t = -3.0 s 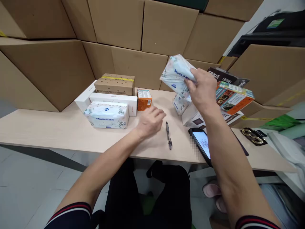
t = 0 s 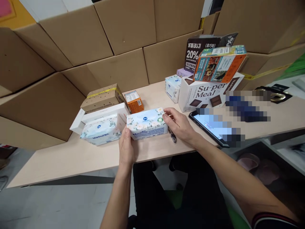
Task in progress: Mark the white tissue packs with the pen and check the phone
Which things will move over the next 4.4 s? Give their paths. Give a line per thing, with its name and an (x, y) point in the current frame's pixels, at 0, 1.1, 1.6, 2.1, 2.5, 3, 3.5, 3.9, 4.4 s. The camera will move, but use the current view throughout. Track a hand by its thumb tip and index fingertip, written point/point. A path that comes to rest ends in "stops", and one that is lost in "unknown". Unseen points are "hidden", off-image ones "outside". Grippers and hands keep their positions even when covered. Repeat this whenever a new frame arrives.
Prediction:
white floral tissue pack: (147, 123) (146, 125) (148, 129) (150, 128) (152, 128) (154, 129) (152, 132) stops
black and clear pen: (173, 137) (173, 137) (173, 137) (176, 124) (178, 114) (175, 102) (159, 108) (159, 110) (157, 110)
left hand: (127, 128)/(133, 122) (132, 137)/(127, 127) (135, 143)/(125, 127) unknown
right hand: (163, 115)/(162, 114) (165, 121)/(164, 115) (168, 114)/(165, 119) (166, 124)/(162, 122) (180, 109)/(173, 105) (158, 103)/(155, 106) (146, 116)/(146, 120) (145, 118)/(147, 123) (145, 118)/(146, 124)

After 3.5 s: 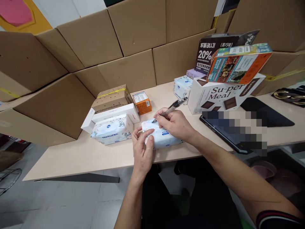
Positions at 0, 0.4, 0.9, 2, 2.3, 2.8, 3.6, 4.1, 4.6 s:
white floral tissue pack: (161, 134) (161, 134) (160, 134) (163, 130) (163, 129) (162, 128) (152, 133) stops
black and clear pen: (172, 109) (171, 111) (169, 111) (185, 127) (187, 141) stops
rugged black phone: (230, 132) (230, 132) (230, 132) (230, 132) (230, 132) (225, 129) (186, 147) (178, 149) (173, 148)
left hand: (151, 136)/(154, 131) (151, 136)/(153, 131) (151, 136)/(154, 131) (151, 137)/(151, 129) (157, 140)/(151, 129) (156, 139)/(148, 127) (165, 141)/(178, 143) (163, 141)/(173, 146) (160, 140)/(170, 143)
right hand: (157, 117)/(157, 121) (156, 119)/(157, 124) (155, 119)/(157, 125) (188, 126)/(178, 121) (190, 128)/(181, 118) (220, 138)/(232, 120) (182, 158)/(206, 135) (177, 158)/(199, 138) (175, 157)/(193, 138)

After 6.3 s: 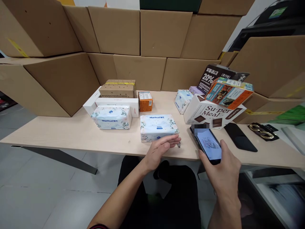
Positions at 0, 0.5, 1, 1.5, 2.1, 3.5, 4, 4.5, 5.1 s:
white floral tissue pack: (159, 127) (160, 126) (151, 113) (148, 106) (150, 104) stops
white floral tissue pack: (183, 101) (183, 101) (183, 101) (183, 101) (183, 101) (156, 126) (156, 127) (155, 126) (154, 127)
rugged black phone: (207, 144) (211, 141) (215, 143) stops
left hand: (168, 142)/(178, 135) (162, 141)/(167, 128) (160, 127)/(152, 114) (159, 120)/(157, 110) (164, 130)/(162, 133) unknown
right hand: (200, 150)/(222, 138) (204, 144)/(219, 135) (198, 145)/(202, 138) (210, 140)/(215, 131) (174, 100)/(180, 97) (168, 133)/(163, 126) (171, 124)/(170, 117) (172, 123)/(170, 118) (169, 125)/(167, 117)

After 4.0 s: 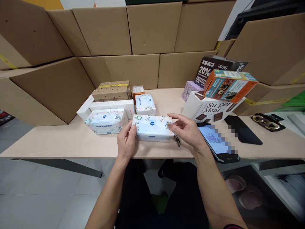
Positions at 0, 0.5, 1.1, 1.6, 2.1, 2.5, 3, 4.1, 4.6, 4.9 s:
black and clear pen: (177, 141) (177, 141) (177, 141) (177, 141) (177, 141) (177, 141) (183, 116) (166, 109) stops
left hand: (134, 126)/(135, 120) (132, 134)/(133, 124) (134, 130)/(133, 121) (135, 133)/(131, 120) (134, 138)/(138, 126) (140, 136)/(145, 126) (145, 135)/(148, 128) stops
right hand: (167, 125)/(167, 117) (168, 124)/(166, 118) (166, 125)/(164, 116) (166, 126)/(165, 113) (172, 119)/(168, 113) (168, 131)/(165, 126) (181, 115)/(184, 109) (153, 108)/(155, 117) (153, 110)/(157, 119) (153, 110)/(157, 119)

